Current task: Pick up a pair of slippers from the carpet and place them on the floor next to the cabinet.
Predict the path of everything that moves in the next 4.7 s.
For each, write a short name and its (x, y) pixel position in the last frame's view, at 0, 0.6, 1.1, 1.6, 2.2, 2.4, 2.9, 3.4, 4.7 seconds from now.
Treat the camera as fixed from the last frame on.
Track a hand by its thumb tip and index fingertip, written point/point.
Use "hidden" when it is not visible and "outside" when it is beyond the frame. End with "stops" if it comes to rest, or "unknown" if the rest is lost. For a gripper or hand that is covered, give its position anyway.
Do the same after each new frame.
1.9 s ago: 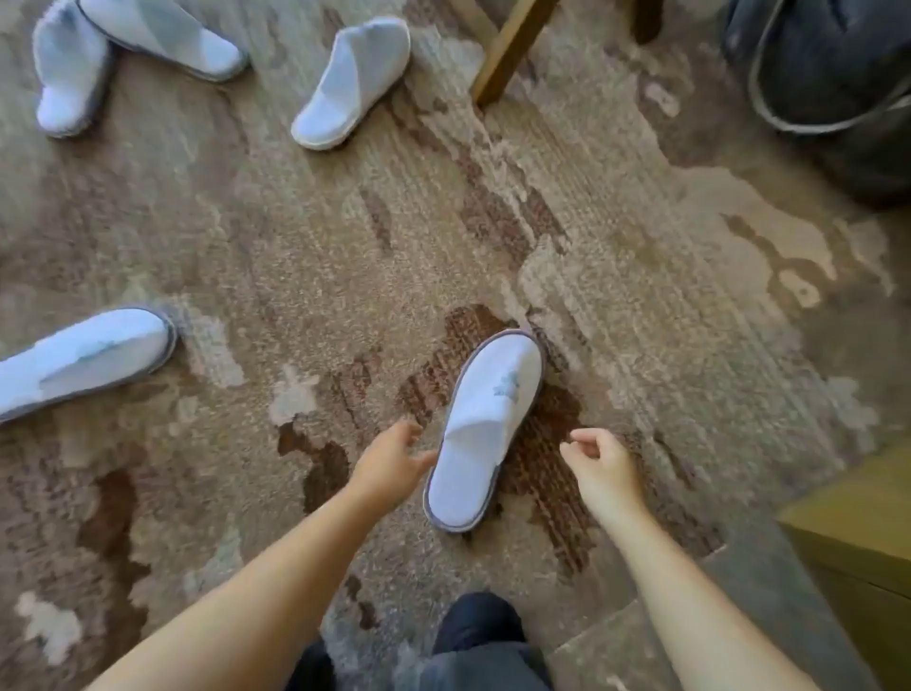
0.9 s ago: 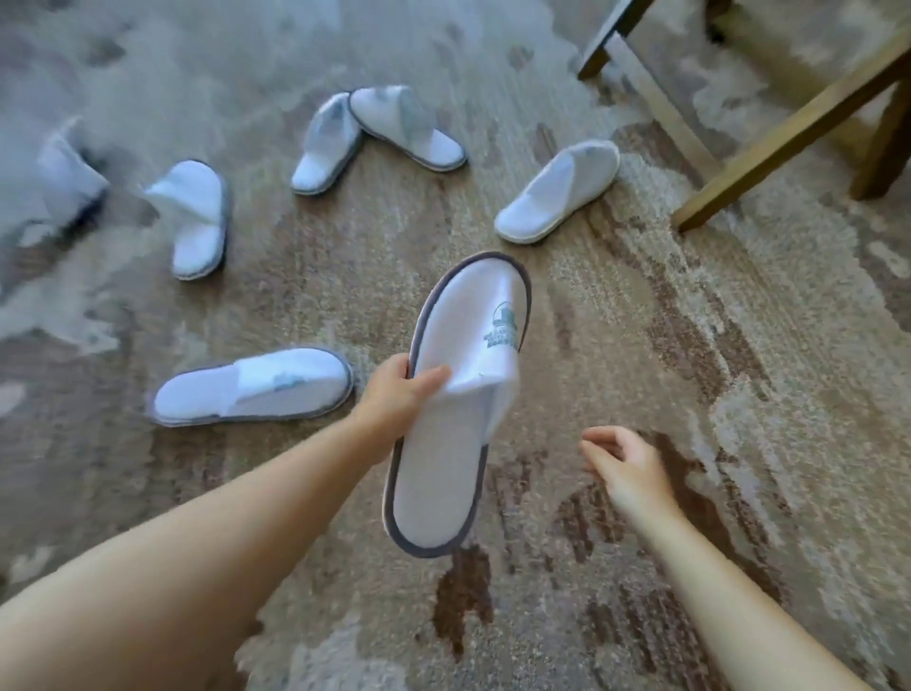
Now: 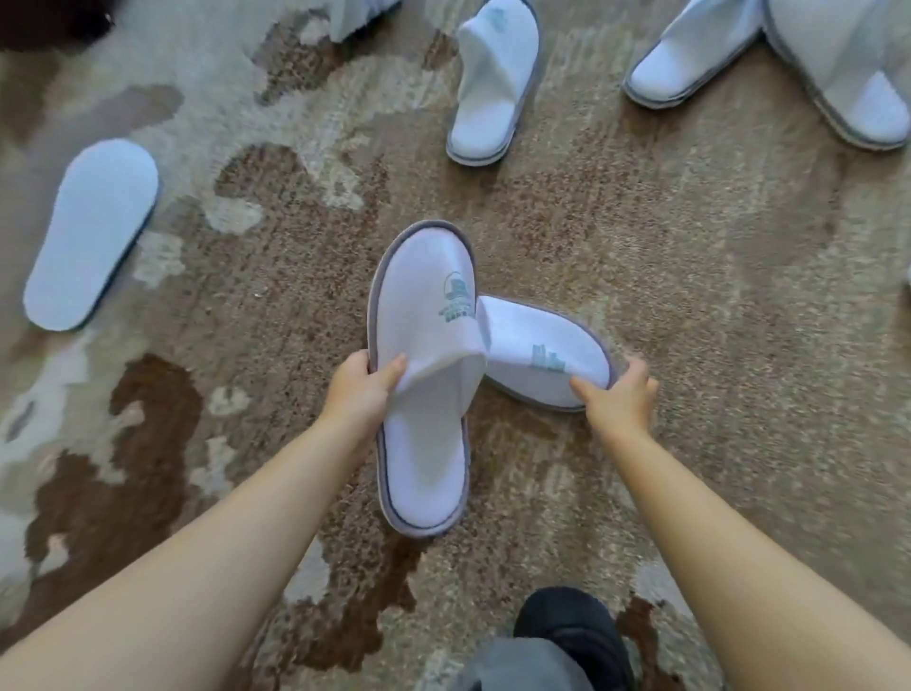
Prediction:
white slipper with gray trim: (426, 378) (449, 227) hidden hidden hidden hidden hidden outside outside
white slipper with gray trim: (530, 352) (786, 259) hidden hidden hidden hidden hidden hidden outside
left hand: (403, 351)/(401, 354) (406, 173)/(403, 176) unknown
right hand: (571, 377)/(625, 359) (836, 301)/outside unknown

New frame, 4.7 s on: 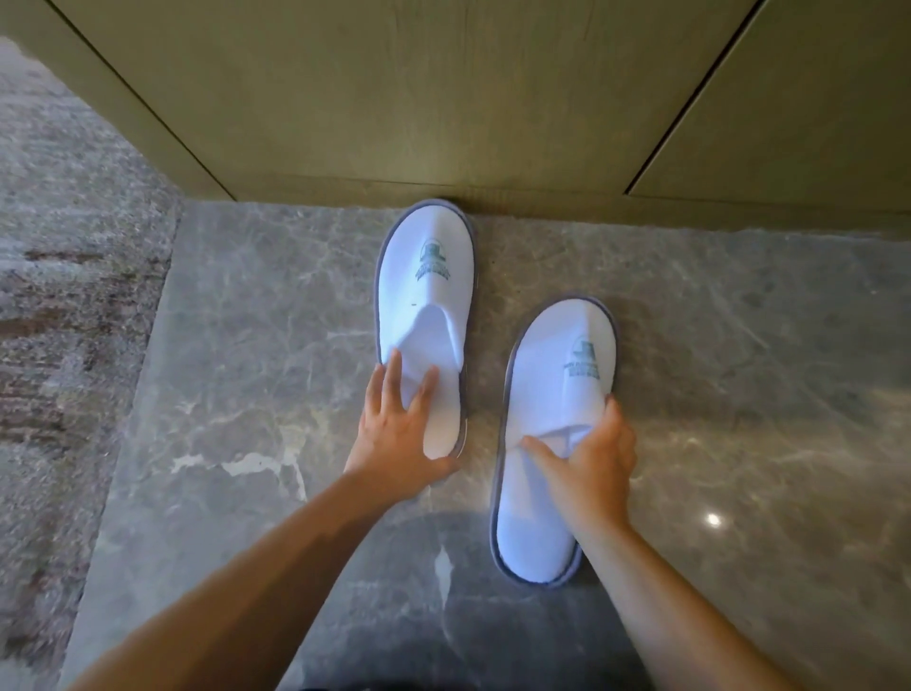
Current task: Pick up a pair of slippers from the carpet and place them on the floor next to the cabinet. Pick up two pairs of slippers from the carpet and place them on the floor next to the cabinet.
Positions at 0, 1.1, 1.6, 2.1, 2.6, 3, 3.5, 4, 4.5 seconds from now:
white slipper with gray trim: (555, 435) (818, 381) (865, 366) (874, 358) outside outside outside hidden hidden
left hand: (463, 450)/(432, 362) (621, 461)/(620, 363) (650, 473)/(640, 374) (641, 473)/(638, 374) (642, 474)/(640, 375) (717, 416)/(665, 360) unknown
right hand: (518, 437)/(601, 389) (776, 417)/(799, 407) (816, 398)/(825, 401) (749, 443)/(842, 396) (796, 438)/(872, 394) outside/(898, 395) unknown

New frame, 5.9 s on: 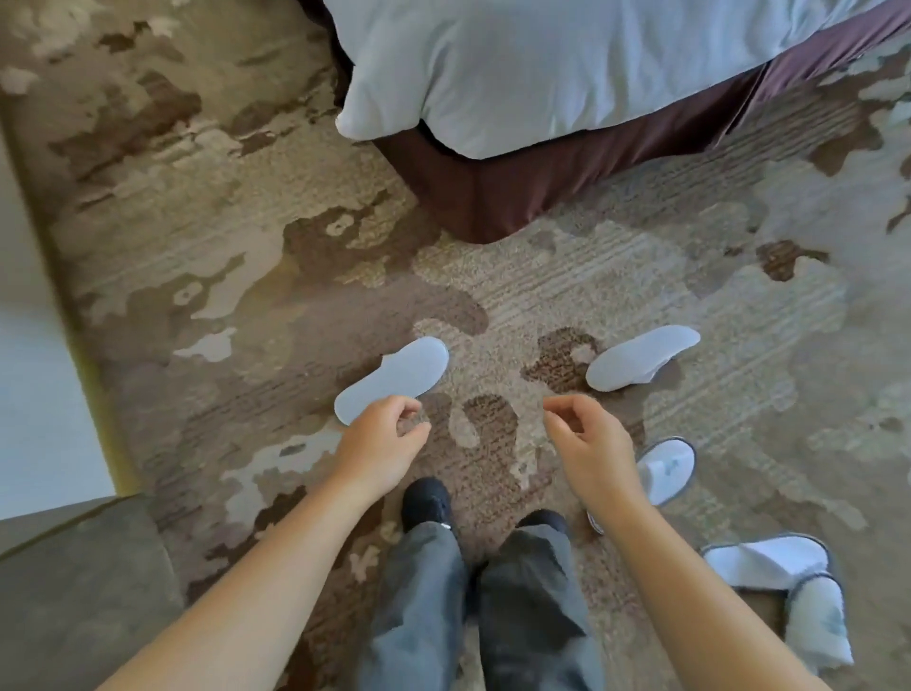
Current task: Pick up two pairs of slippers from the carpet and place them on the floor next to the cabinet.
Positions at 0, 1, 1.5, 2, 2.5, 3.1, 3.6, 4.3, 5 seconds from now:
white slipper with gray trim: (391, 379) (420, 380) (553, 360) (565, 359) (822, 292) hidden hidden hidden hidden
white slipper with white trim: (641, 358) (641, 358) (641, 358) (644, 353) outside hidden hidden hidden hidden
left hand: (425, 413)/(421, 399) (418, 373)/(408, 377) (554, 350)/(550, 347) (564, 349)/(562, 345) (798, 277)/(795, 264) outside unknown
right hand: (547, 407)/(536, 399) (483, 384)/(487, 366) (621, 372)/(655, 375) (634, 379)/(641, 380) outside unknown

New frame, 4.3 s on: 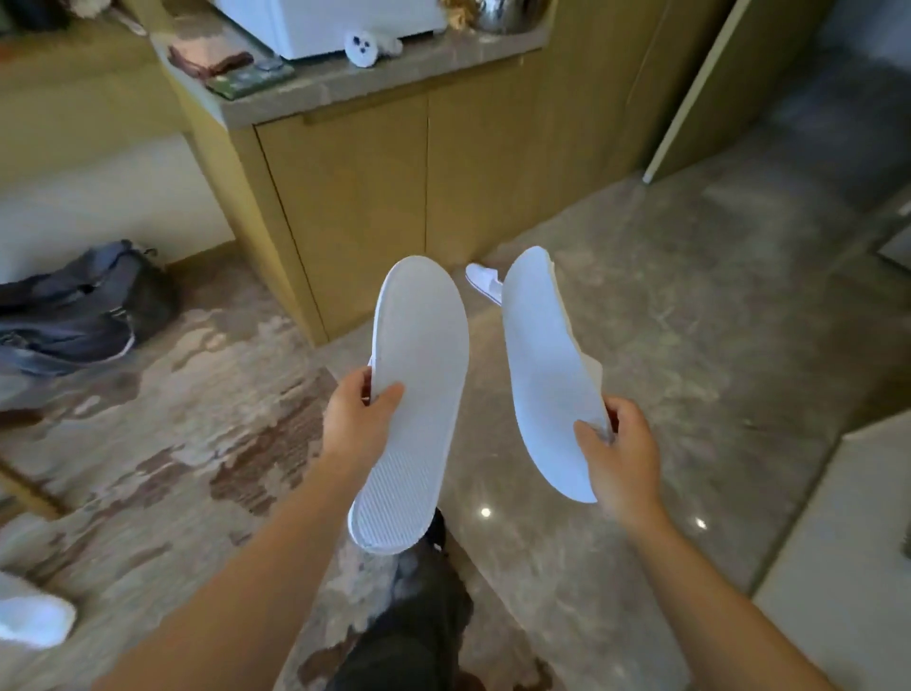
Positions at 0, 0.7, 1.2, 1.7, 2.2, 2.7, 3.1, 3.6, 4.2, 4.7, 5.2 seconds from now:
white slipper with gray trim: (413, 403) (551, 179) (549, 165) (531, 220) (517, 267) (521, 265) (517, 255) (520, 266) (493, 267) (469, 303) (472, 296)
white slipper with white trim: (551, 375) (623, 186) (592, 171) (559, 226) (543, 267) stops
left hand: (395, 381)/(394, 377) (542, 164)/(537, 166) (541, 163)/(537, 164) (525, 218)/(522, 219) (512, 260)/(509, 262) (517, 258)/(515, 257) (515, 260)/(513, 255) (512, 252)/(496, 249) (482, 265)/(477, 266) (462, 302)/(450, 303) (465, 295)/(457, 296)
right hand: (579, 425)/(584, 405) (640, 192)/(644, 183) (612, 168)/(610, 165) (571, 224)/(570, 223) (551, 269)/(552, 266) (532, 248)/(538, 241) (518, 243)/(524, 242) (527, 247)/(527, 242) (495, 257)/(494, 255) (475, 288)/(475, 284) (477, 295)/(477, 290)

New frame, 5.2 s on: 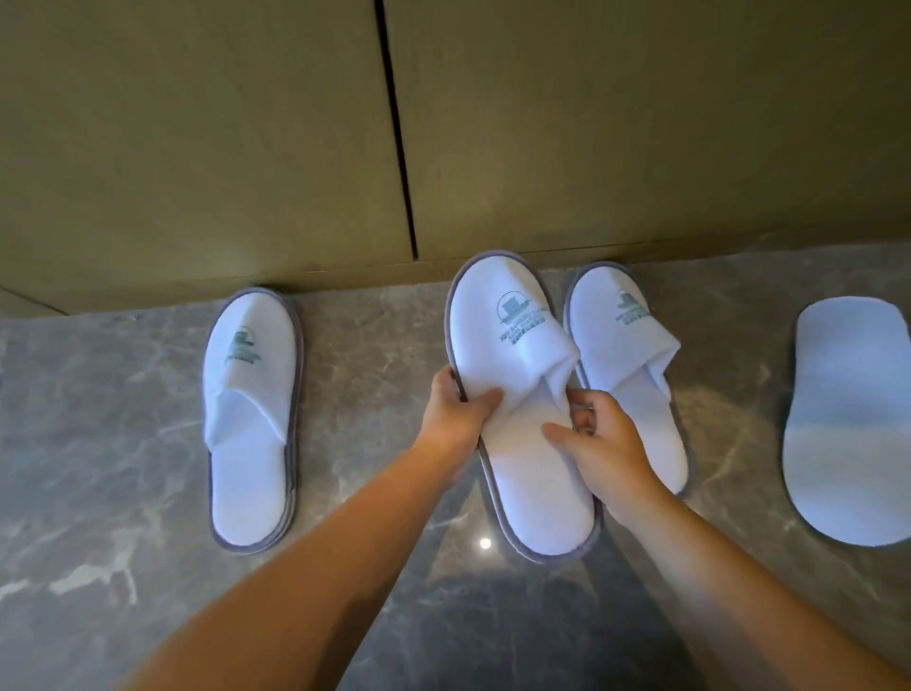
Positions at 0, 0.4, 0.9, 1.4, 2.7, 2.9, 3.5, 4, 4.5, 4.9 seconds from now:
white slipper with gray trim: (521, 406) (741, 380) (756, 380) (897, 373) outside stops
white slipper with white trim: (851, 420) (851, 420) (840, 420) outside outside (906, 335) (834, 356) outside outside outside
left hand: (496, 388)/(475, 370) (712, 397)/(675, 375) (746, 384)/(737, 370) (888, 399)/(881, 374) outside (825, 331)/(815, 295) (760, 330)/(709, 351) outside/(872, 325) outside outside
right hand: (538, 418)/(554, 390) (775, 404)/(790, 381) (862, 430)/(873, 426) outside outside outside (894, 426)/(894, 408) outside outside outside

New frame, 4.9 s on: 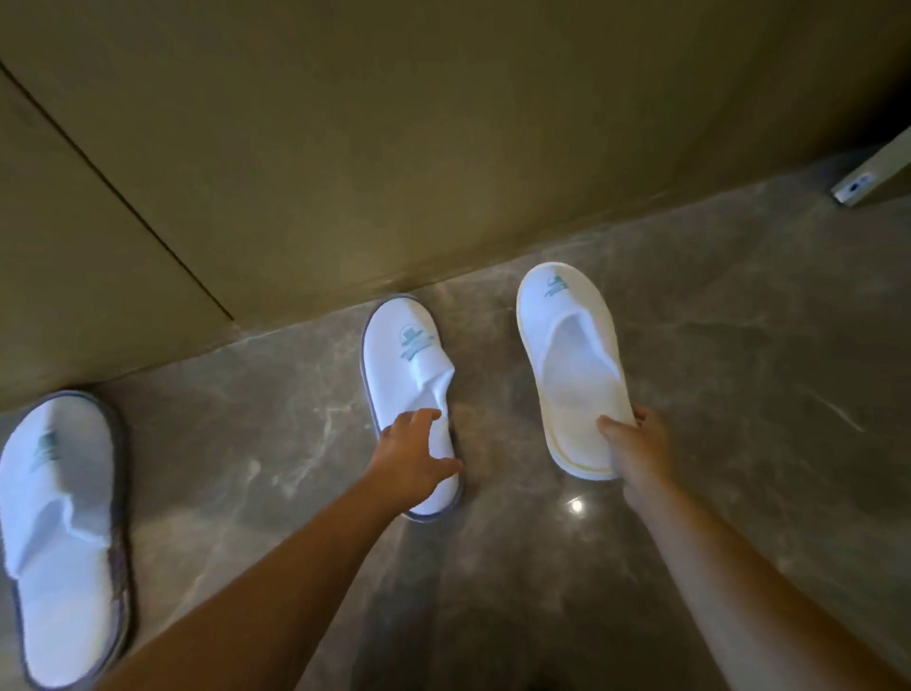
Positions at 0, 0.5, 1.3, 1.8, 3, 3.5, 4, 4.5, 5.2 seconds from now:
white slipper with white trim: (575, 369) (572, 341) (539, 303) (539, 303) hidden hidden hidden hidden hidden
left hand: (459, 457)/(435, 406) (464, 516)/(451, 422) (405, 438)/(390, 408) unknown
right hand: (596, 422)/(607, 407) (539, 436)/(590, 387) (462, 387)/(458, 372) unknown

